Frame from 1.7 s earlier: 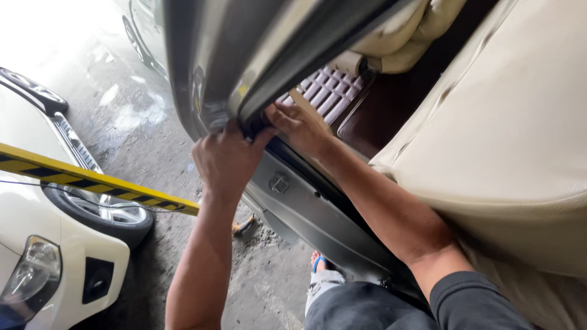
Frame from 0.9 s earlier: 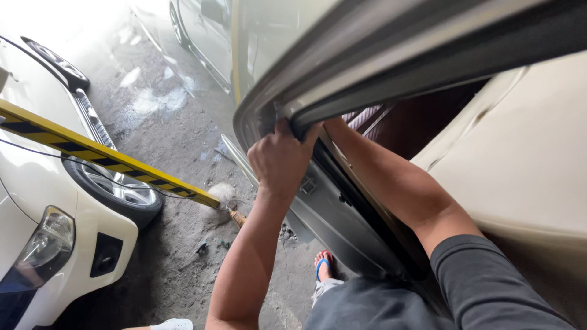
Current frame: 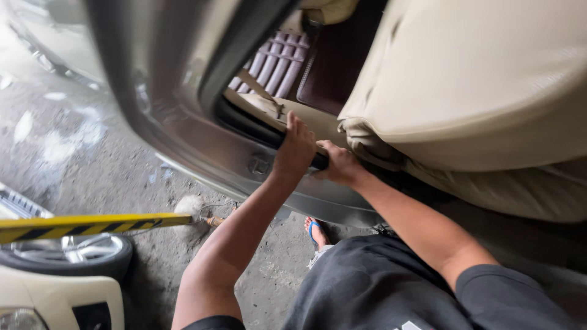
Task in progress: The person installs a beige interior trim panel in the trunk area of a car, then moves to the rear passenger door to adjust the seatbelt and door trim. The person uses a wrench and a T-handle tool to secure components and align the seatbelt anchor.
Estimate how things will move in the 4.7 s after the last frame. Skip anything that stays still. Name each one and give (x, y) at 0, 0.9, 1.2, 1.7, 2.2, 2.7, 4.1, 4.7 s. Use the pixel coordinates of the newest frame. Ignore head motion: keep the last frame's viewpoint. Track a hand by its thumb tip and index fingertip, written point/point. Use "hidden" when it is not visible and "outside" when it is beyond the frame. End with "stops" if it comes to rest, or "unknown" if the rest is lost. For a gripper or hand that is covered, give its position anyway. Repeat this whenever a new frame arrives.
left hand: (307, 141)/(300, 129) (341, 186)/(341, 158) (357, 175)/(352, 169) (356, 175)/(353, 170) (359, 178)/(356, 176) (359, 176)/(356, 175) (198, 224)/(191, 211) (105, 217)/(106, 211)
right hand: (313, 175)/(317, 144) (391, 207)/(396, 189) (398, 203)/(399, 196) (495, 243)/(494, 244) (432, 202)/(438, 204) (439, 197)/(423, 198) (212, 214)/(206, 211) (113, 183)/(111, 180)

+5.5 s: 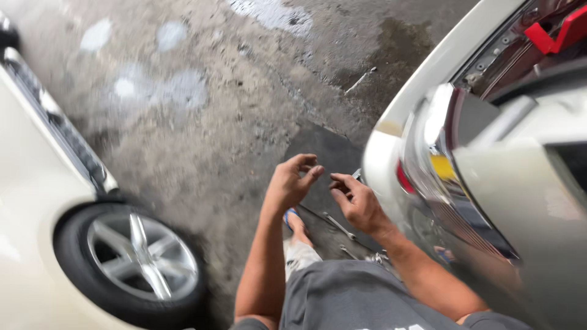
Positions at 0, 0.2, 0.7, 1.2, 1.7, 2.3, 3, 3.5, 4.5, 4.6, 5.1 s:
left hand: (322, 173)/(314, 160) (300, 128)/(297, 119) (327, 29)/(330, 26) outside outside outside outside outside outside outside outside
right hand: (336, 193)/(334, 178) (317, 132)/(321, 123) (347, 18)/(352, 18) outside outside outside (413, 5)/(400, 20) outside/(392, 8) (576, 203)/(585, 225) (574, 205)/(583, 226) (584, 207)/outside

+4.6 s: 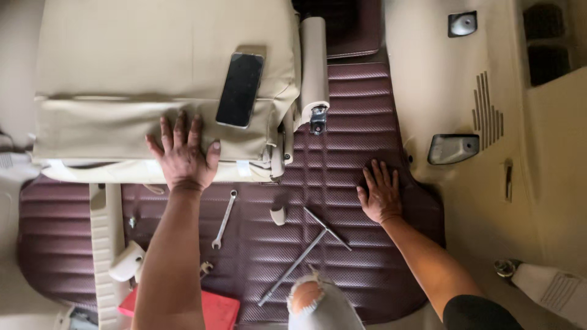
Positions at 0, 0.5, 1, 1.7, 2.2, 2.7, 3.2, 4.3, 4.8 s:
left hand: (217, 142)/(197, 113) (222, 136)/(211, 126) (248, 86)/(206, 47) outside outside outside outside outside outside
right hand: (359, 187)/(367, 167) (360, 182)/(366, 163) (361, 188)/(367, 167) (360, 194)/(366, 175) (410, 51)/(426, 65) outside outside outside outside

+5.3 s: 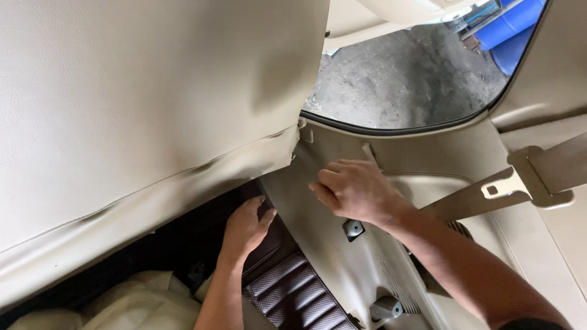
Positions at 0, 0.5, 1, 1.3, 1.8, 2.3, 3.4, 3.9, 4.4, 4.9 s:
left hand: (273, 211)/(260, 198) (270, 211)/(258, 199) (268, 211)/(256, 199) (270, 213)/(258, 201) (271, 217)/(257, 204) (272, 217)/(258, 204) (273, 222)/(257, 209) (274, 223)/(257, 210) stops
right hand: (318, 179)/(335, 184) (458, 115)/(472, 121) (480, 99)/(486, 98) (496, 99)/(494, 95) (475, 115)/(502, 93) (476, 117)/(501, 102) (464, 133)/(479, 113) (452, 114)/(468, 111) (446, 120)/(455, 126) (446, 126)/(447, 121)

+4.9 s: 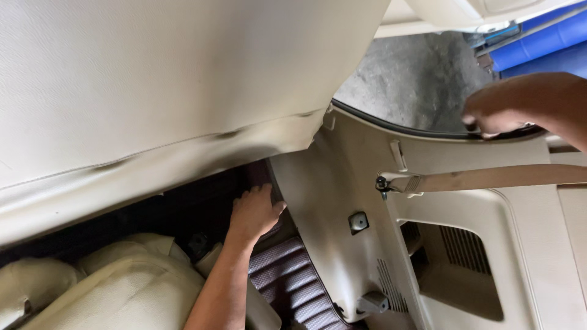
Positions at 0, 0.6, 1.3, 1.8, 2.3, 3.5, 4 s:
beige seatbelt with metal anchor: (486, 178) (404, 176) (428, 147) (439, 189) (459, 329) (419, 176) (422, 177)
left hand: (284, 207)/(268, 193) (284, 210)/(268, 195) (291, 200)/(276, 185) (319, 207)/(308, 167) (311, 193)/(305, 194) (385, 128)/(373, 133) (389, 131)/(377, 134)
right hand: (478, 139)/(479, 134) (424, 182)/(402, 147) (368, 145)/(370, 142) (226, 220)/(232, 216) (363, 213)/(368, 205) (387, 127)/(392, 120) (396, 131)/(394, 117)

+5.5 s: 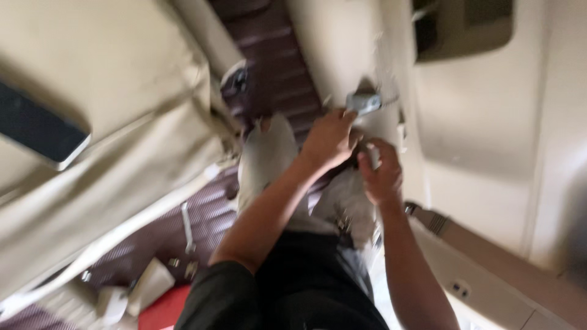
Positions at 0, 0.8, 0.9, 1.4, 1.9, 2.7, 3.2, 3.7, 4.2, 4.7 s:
small metal bolt: (191, 270) hidden hidden hidden hidden (190, 265) (280, 246) (338, 243) (311, 231) (323, 220)
left hand: (357, 135)/(352, 114) (214, 168)/(207, 166) (210, 132)/(203, 134) (190, 126)/(189, 123) unknown
right hand: (362, 156)/(370, 142) (373, 188)/(371, 181) (371, 189)/(369, 181) (345, 222)/(344, 212) (356, 235)/(354, 231) (381, 224)/(377, 221) (345, 244)/(342, 234) (344, 247)/(348, 236) (318, 253)/(317, 220) (343, 238)/(349, 212)

